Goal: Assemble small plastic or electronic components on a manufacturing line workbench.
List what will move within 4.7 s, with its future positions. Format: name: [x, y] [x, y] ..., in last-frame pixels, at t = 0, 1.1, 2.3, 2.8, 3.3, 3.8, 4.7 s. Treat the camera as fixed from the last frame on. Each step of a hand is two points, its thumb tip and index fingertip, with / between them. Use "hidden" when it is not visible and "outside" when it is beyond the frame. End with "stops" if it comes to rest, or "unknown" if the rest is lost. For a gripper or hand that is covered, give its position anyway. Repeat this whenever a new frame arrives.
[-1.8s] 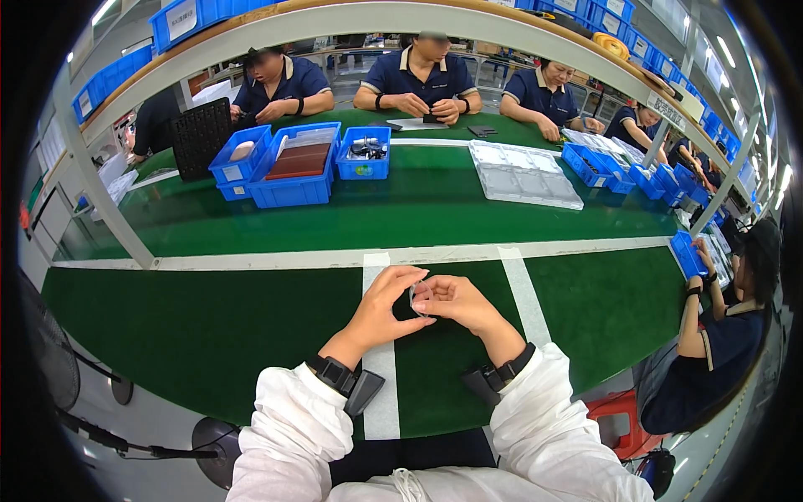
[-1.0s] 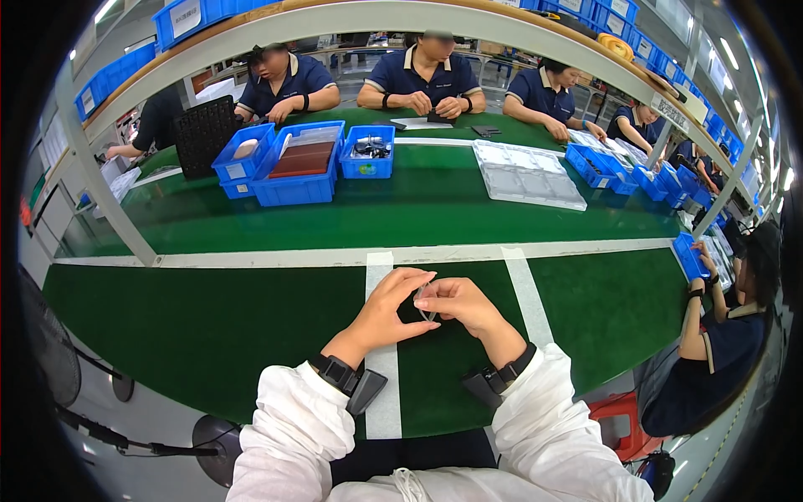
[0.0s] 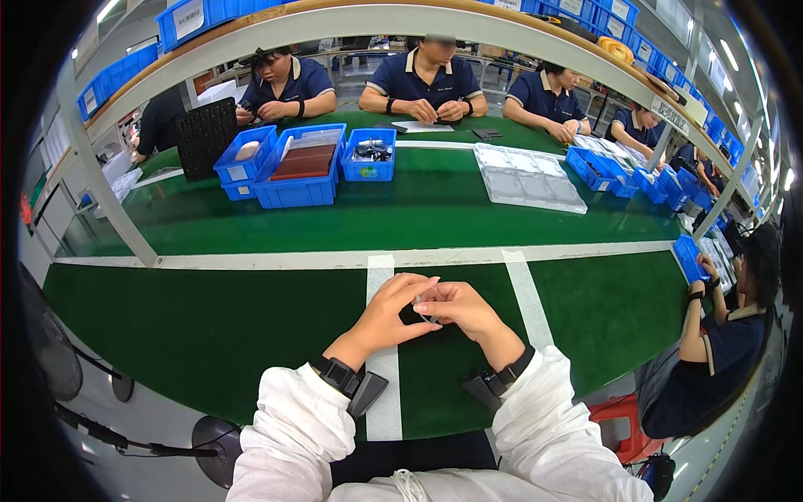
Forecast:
bunch of translucent plastic strips: [425, 304] [424, 305] [410, 301] [388, 277] [411, 299] [413, 300] [419, 297]
translucent plastic strip: hidden hidden [423, 327] [424, 306] [437, 294] [435, 294] [428, 287]
left hand: [435, 328]/[438, 279] [434, 323]/[433, 283] [427, 318]/[427, 281] [409, 290]/[396, 255] [427, 316]/[428, 274] stops
right hand: [418, 305]/[418, 302] [420, 303]/[420, 306] [424, 300]/[419, 303] [449, 293]/[435, 288] [453, 276]/[447, 272] [431, 287]/[422, 272] [426, 288]/[418, 291]

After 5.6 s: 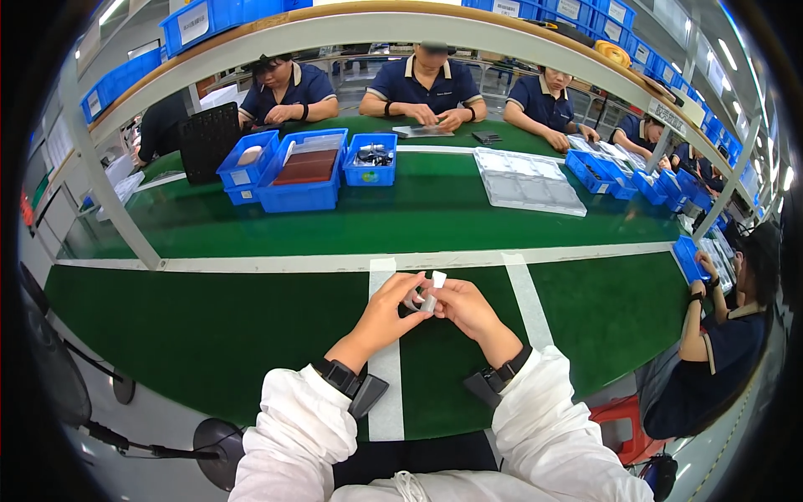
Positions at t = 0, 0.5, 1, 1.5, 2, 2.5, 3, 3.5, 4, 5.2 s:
translucent plastic strip: [434, 291] [443, 287] [446, 289] [442, 289] [440, 287] [453, 280] [444, 280] [439, 289] [434, 290] [432, 293]
right hand: [431, 286]/[423, 291] [432, 284]/[429, 288] [436, 287]/[434, 290] [431, 296]/[433, 296] [431, 297]/[437, 296] [443, 275]/[438, 283] [444, 277]/[429, 283] [441, 286]/[426, 291] [435, 287]/[422, 296] [429, 300]/[417, 300]

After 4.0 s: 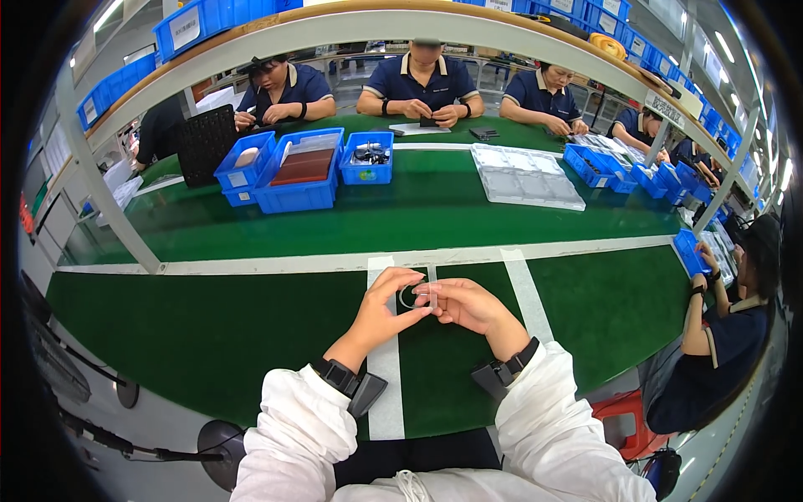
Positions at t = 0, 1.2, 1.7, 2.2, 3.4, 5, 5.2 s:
bunch of translucent plastic strips: [410, 296] [418, 296] [421, 298] [420, 300] [391, 272] [379, 257] [396, 267]
translucent plastic strip: hidden [408, 392] [408, 392] [408, 392] [408, 392] [413, 389] [463, 304]
left hand: [425, 311]/[422, 278] [430, 319]/[428, 272] [431, 324]/[428, 275] [433, 326]/[430, 275] [408, 278]/[394, 250] [397, 265]/[377, 241] [410, 276]/[392, 248]
right hand: [433, 284]/[420, 294] [428, 297]/[416, 298] [424, 303]/[417, 310] [423, 307]/[415, 313] [420, 386]/[410, 373] [422, 393]/[421, 385] [463, 301]/[463, 300]

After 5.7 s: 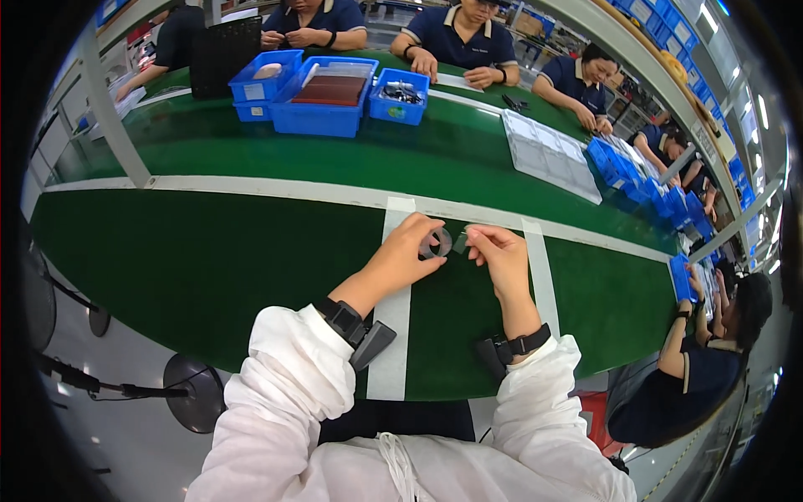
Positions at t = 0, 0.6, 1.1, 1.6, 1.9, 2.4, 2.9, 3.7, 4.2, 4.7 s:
right hand: [474, 231]/[471, 228] [456, 242]/[458, 238] [456, 248]/[455, 243] [457, 245]/[457, 241] [454, 245]/[458, 247] [454, 244]/[460, 249] [455, 244]/[463, 240] [464, 229]/[452, 237] [463, 233]/[452, 231] [458, 232]/[446, 232]

